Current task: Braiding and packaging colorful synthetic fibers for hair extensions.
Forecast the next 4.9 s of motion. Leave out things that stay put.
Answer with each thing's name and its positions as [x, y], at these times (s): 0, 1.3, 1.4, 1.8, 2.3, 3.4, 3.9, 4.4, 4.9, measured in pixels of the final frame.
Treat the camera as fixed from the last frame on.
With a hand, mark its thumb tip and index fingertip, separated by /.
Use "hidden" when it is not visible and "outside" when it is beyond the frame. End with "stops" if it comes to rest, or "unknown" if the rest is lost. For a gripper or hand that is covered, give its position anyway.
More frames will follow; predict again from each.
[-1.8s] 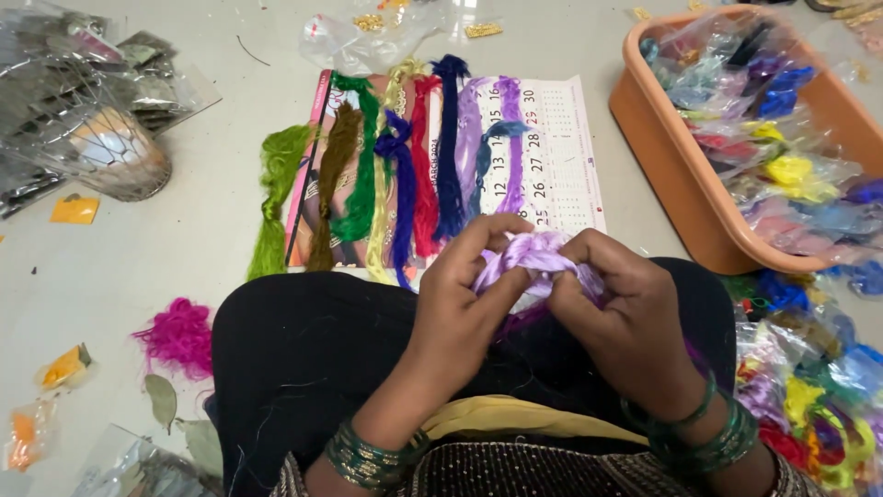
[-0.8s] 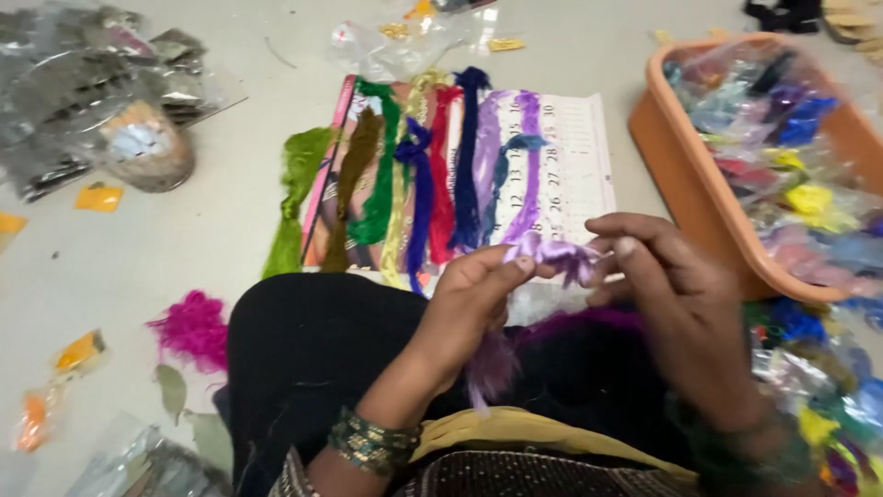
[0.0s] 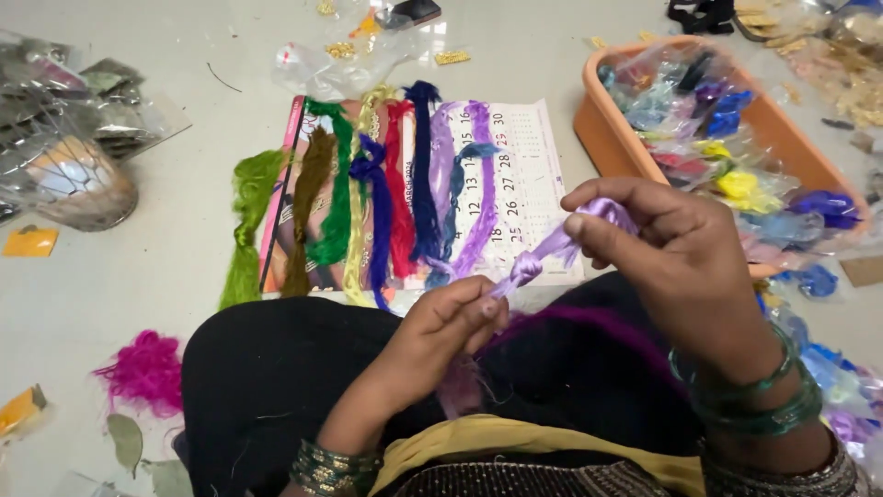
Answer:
knotted lavender fiber bundle: [530, 264] [558, 206] [552, 211] [527, 208] [560, 178] [548, 214] [577, 194] [559, 204] [539, 216]
left hand: [492, 301]/[501, 324] [464, 281]/[462, 312] [462, 277]/[465, 304] [484, 256]/[473, 201] [488, 257]/[486, 251] [509, 275]/[537, 293] [519, 301]/[534, 308] [495, 302]/[468, 226] [461, 282]/[468, 309]
right hand: [580, 225]/[570, 207] [625, 139]/[613, 121] [617, 144]/[605, 130] [529, 171]/[520, 161] [608, 111]/[602, 96] [610, 120]/[612, 125] unknown

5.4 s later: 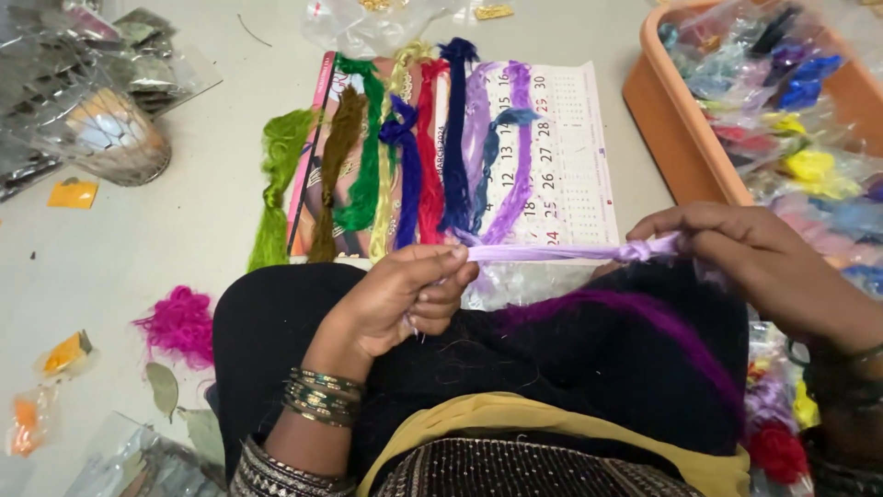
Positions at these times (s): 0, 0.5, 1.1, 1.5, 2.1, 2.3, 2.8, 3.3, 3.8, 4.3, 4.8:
knotted lavender fiber bundle: [586, 253] [612, 237] [496, 289] [527, 261] [501, 262] [504, 266] [508, 271] [510, 265] [487, 240] [497, 265] [509, 280]
left hand: [457, 249]/[457, 278] [473, 270]/[466, 299] [472, 247]/[503, 262] [516, 278]/[546, 304] [492, 256]/[509, 282] [512, 272]/[519, 284] [503, 267]/[516, 285] [508, 274]/[524, 280] [499, 256]/[493, 258] [494, 260]/[493, 265] [487, 296]/[492, 279]
right hand: [692, 236]/[649, 238] [712, 225]/[691, 213] [545, 307]/[516, 277] [548, 224]/[534, 218] [524, 282]/[510, 241] [531, 287]/[521, 253] [532, 290]/[545, 271] [532, 300]/[547, 280] [529, 268]/[542, 251] [518, 280]/[514, 253] [508, 294]/[496, 256]

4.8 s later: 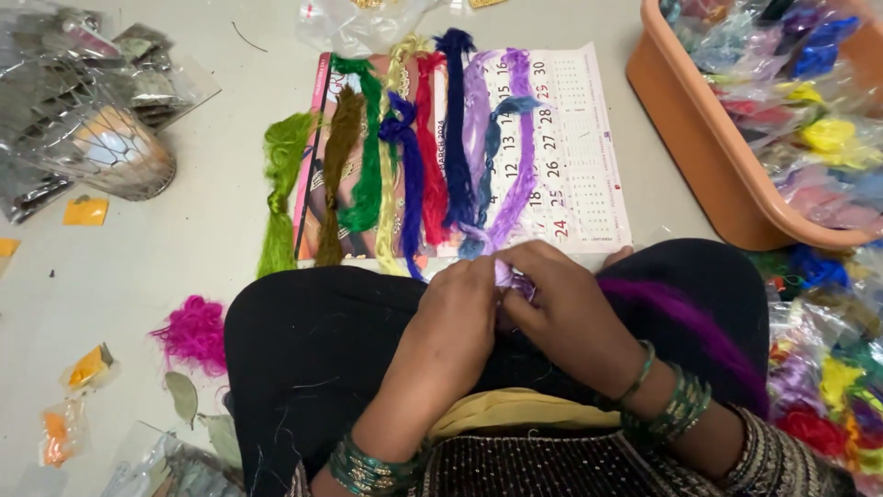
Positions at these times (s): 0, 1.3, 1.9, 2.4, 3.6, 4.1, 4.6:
knotted lavender fiber bundle: [508, 279] [518, 279] [522, 275] [526, 277] [563, 245] [591, 242] [577, 218]
left hand: [485, 297]/[490, 279] [483, 268]/[503, 269] [503, 288]/[525, 280] [512, 270]/[527, 241] [475, 264]/[484, 243] [486, 285]/[490, 301] [538, 305]/[521, 244]
right hand: [507, 294]/[494, 255] [532, 266]/[514, 235] [548, 265]/[534, 256] [556, 266]/[540, 250] [638, 203]/[605, 203] [690, 189]/[687, 194] [597, 193]/[573, 206]

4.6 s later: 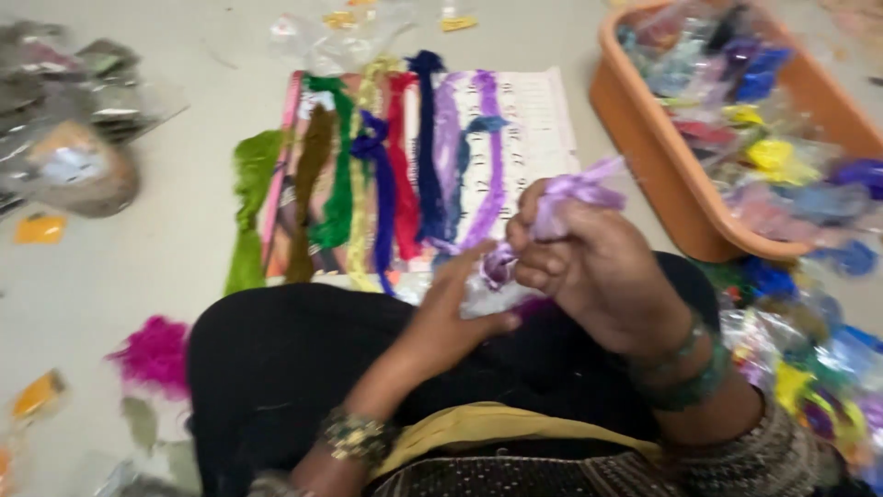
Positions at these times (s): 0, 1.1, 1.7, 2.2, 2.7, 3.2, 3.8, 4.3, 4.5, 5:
knotted lavender fiber bundle: [542, 228] [500, 288] [509, 274] [507, 271] [503, 270] [507, 261] [540, 262] [528, 255] [523, 258] [514, 278]
left hand: [514, 313]/[495, 255] [467, 291]/[476, 315] [485, 286]/[497, 296] [487, 291]/[492, 256] [484, 282]/[472, 263] [445, 266]/[458, 259] [531, 318]/[529, 277] [460, 317]/[471, 311] [465, 314]/[478, 305] [420, 312]/[425, 305]
right hand: [560, 203]/[538, 217] [508, 271]/[489, 262] [512, 299]/[496, 261] [526, 291]/[512, 264] [517, 296]/[511, 266] [567, 239]/[544, 233] [547, 221]/[519, 221] [603, 224]/[579, 218] [577, 256]/[551, 225] [603, 269]/[584, 256]

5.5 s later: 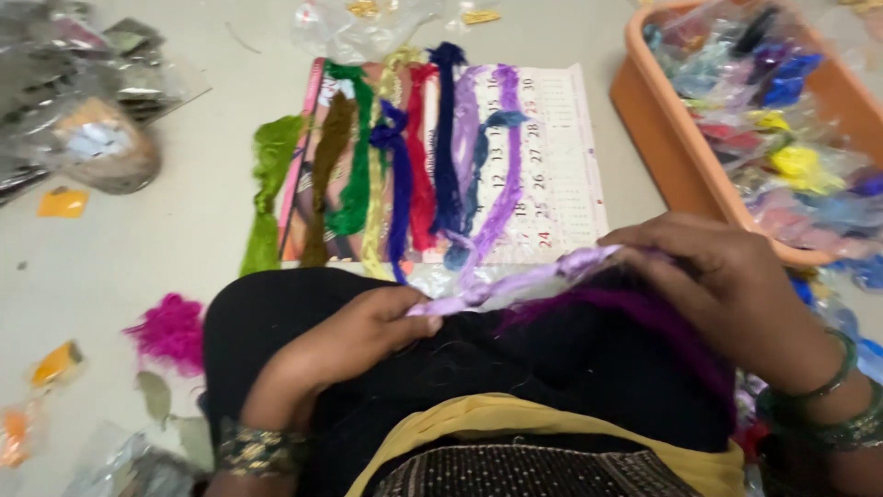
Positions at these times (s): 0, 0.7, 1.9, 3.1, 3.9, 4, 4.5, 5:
knotted lavender fiber bundle: [521, 280] [490, 285] [503, 282] [504, 276] [500, 276] [502, 276] [494, 271] [502, 276]
left hand: [436, 325]/[433, 332] [473, 287]/[499, 315] [503, 310]/[523, 289] [493, 286]/[506, 276] [497, 294]/[503, 273] [496, 294]/[504, 272] [491, 279]/[494, 248] [492, 277]/[513, 258]
right hand: [627, 273]/[609, 257] [502, 263]/[485, 254] [524, 308]/[520, 286] [518, 289]/[509, 268] [529, 268]/[509, 246] [529, 266]/[506, 245] [524, 281]/[505, 251] [530, 272]/[505, 238]

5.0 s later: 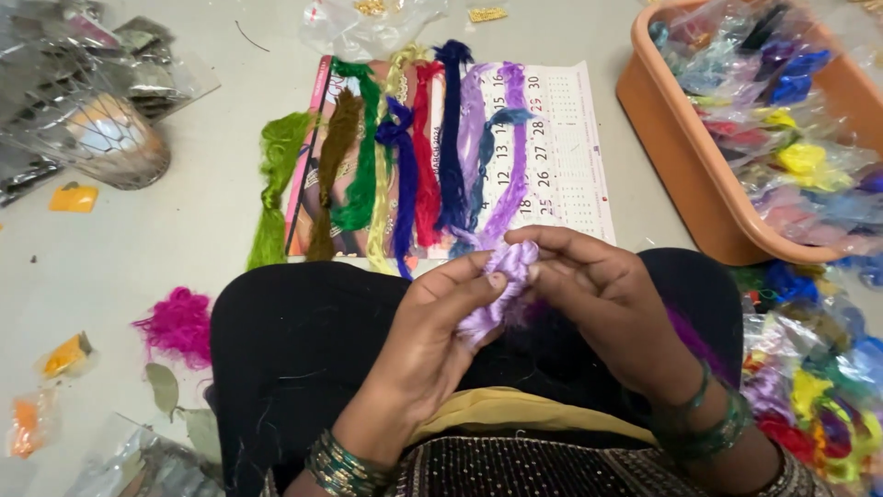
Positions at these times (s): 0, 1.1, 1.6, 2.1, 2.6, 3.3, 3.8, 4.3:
knotted lavender fiber bundle: [508, 279] [505, 265] [510, 279] [510, 281] [496, 287] [480, 264] [486, 293] [507, 270]
left hand: [498, 279]/[519, 261] [504, 280]/[495, 260] [494, 282]/[508, 262] [502, 280]/[509, 264] [491, 266]/[501, 270] [486, 253]/[479, 248] [477, 255]/[498, 231] [505, 283]/[503, 250]
right hand: [537, 275]/[512, 240] [537, 276]/[530, 237] [539, 267]/[514, 251] [538, 278]/[522, 242] [528, 270]/[523, 241] [502, 271]/[504, 250] [513, 270]/[513, 247] [547, 267]/[548, 245]

